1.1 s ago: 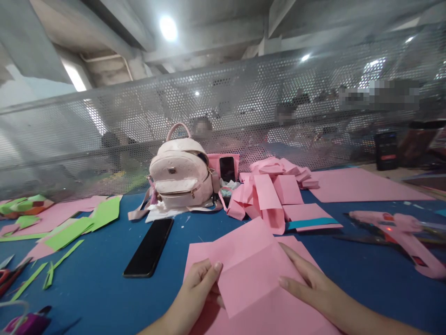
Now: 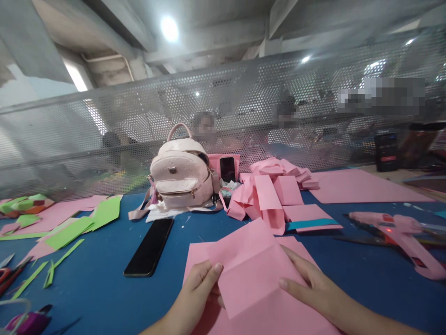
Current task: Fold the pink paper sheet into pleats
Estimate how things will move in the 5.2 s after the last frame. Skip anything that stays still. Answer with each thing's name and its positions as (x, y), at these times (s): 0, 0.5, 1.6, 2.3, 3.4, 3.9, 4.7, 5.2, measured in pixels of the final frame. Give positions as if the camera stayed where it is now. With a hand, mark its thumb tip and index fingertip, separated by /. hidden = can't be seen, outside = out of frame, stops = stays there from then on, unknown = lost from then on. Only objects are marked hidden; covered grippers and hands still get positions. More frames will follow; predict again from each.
creased pink paper sheet: (259, 285) (259, 284) (264, 294) (263, 295) (265, 295) (266, 296) (268, 292) (272, 293)
left hand: (225, 260)/(220, 286) (224, 261)/(219, 285) (235, 269)/(225, 297) (235, 273)/(222, 292) (247, 291)/(226, 300) (248, 296)/(238, 309) (248, 295)/(225, 309) (253, 302)/(227, 313)
right hand: (278, 274)/(266, 237) (278, 276)/(268, 238) (269, 278)/(255, 235) (269, 284)/(257, 237) (270, 277)/(261, 235) (269, 276)/(261, 236) (271, 265)/(266, 236) (271, 262)/(268, 234)

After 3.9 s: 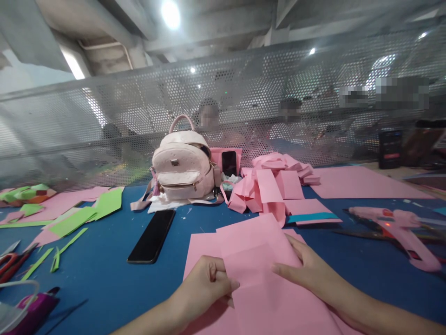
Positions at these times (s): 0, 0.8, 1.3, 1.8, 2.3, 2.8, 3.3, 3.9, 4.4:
creased pink paper sheet: (266, 282) (269, 279) (273, 279) (275, 275) (275, 275) (275, 275) (275, 279) (276, 280) (267, 284)
left hand: (250, 281)/(239, 294) (250, 280)/(227, 293) (255, 287)/(228, 297) (257, 293)/(225, 298) (258, 294)/(226, 301) (258, 296)/(227, 303) (254, 287)/(231, 309) (258, 307)/(229, 316) (240, 261)/(224, 285)
right hand: (270, 264)/(263, 228) (272, 254)/(268, 227) (273, 251)/(269, 225) (277, 243)/(272, 220) (276, 243)/(273, 220) (276, 240)/(274, 219) (276, 242)/(272, 223) (276, 243)/(274, 223) (270, 259)/(264, 228)

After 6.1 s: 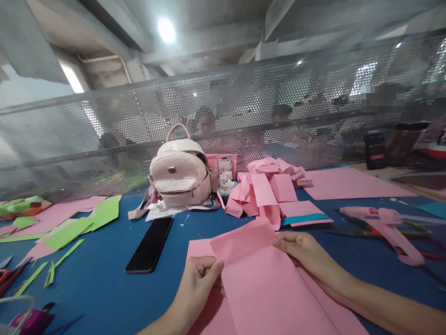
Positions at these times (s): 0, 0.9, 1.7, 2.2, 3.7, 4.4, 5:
creased pink paper sheet: (263, 284) (265, 290) (265, 291) (258, 284) (251, 275) (245, 267) (241, 262)
left hand: (229, 257)/(212, 283) (232, 261)/(215, 286) (234, 263)/(216, 290) (225, 255)/(209, 279) (216, 244)/(209, 267) (207, 240)/(202, 259) (204, 235)/(197, 254)

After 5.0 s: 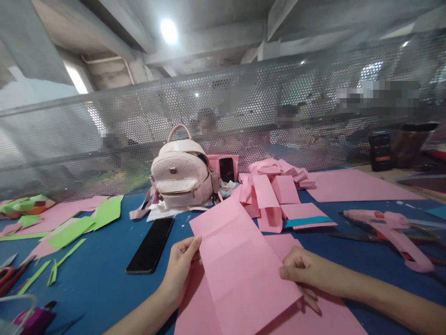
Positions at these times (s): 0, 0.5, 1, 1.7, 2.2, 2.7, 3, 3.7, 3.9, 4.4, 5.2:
creased pink paper sheet: (241, 266) (238, 263) (239, 263) (236, 258) (261, 271) (266, 316) (265, 316) (262, 307) (264, 310) (260, 304) (242, 284)
left hand: (203, 237)/(197, 257) (203, 236)/(191, 256) (203, 236)/(196, 253) (205, 240)/(194, 255) (215, 250)/(212, 238) (234, 274)/(221, 308) (229, 269)/(207, 305) (224, 258)/(205, 291) (227, 263)/(206, 296) (225, 259)/(208, 292) (206, 245)/(194, 269)
right hand: (274, 267)/(314, 304) (274, 266)/(312, 306) (279, 274)/(311, 298) (287, 244)/(286, 262) (295, 271)/(278, 263) (284, 304)/(280, 295) (285, 303)/(287, 305) (290, 270)/(316, 298) (287, 266)/(307, 329) (279, 256)/(303, 280) (289, 328)/outside

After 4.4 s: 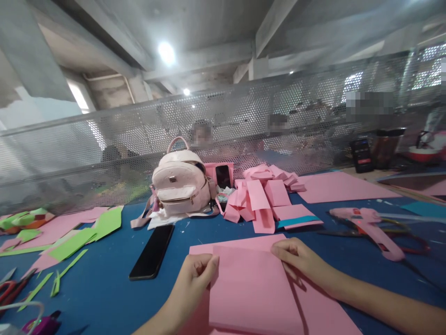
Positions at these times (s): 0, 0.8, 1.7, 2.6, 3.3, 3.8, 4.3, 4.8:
creased pink paper sheet: (252, 289) (236, 273) (241, 275) (233, 265) (233, 267) (250, 291) (258, 295) (250, 274)
left hand: (221, 251)/(207, 282) (204, 240)/(195, 263) (202, 236)/(190, 257) (194, 233)/(187, 252) (195, 234)/(188, 253) (218, 250)/(209, 280) (224, 260)/(215, 291) (225, 254)/(211, 281)
right hand: (268, 249)/(290, 270) (274, 303)/(294, 323) (267, 268)/(287, 293) (264, 255)/(285, 271) (268, 263)/(281, 277) (263, 262)/(286, 275) (271, 242)/(285, 269) (265, 244)/(289, 254)

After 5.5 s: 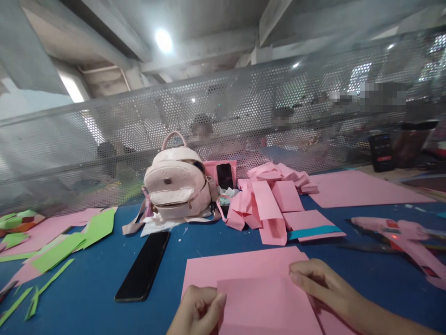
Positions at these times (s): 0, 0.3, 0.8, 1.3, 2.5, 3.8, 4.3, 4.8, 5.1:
creased pink paper sheet: (263, 309) (261, 310) (255, 312) (245, 310) (244, 292) (239, 292) (262, 315) (266, 319) (267, 322)
left hand: (230, 289)/(210, 324) (224, 284)/(207, 314) (217, 280)/(202, 309) (205, 269)/(195, 297) (200, 261)/(206, 270) (194, 254)/(198, 267) (221, 281)/(203, 311) (227, 290)/(208, 322) (228, 292)/(212, 327)
right hand: (288, 272)/(320, 291) (292, 283)/(313, 301) (289, 298)/outside outside (286, 319)/outside outside (293, 304)/(324, 330) (286, 288)/(316, 319) (284, 275)/(305, 301)

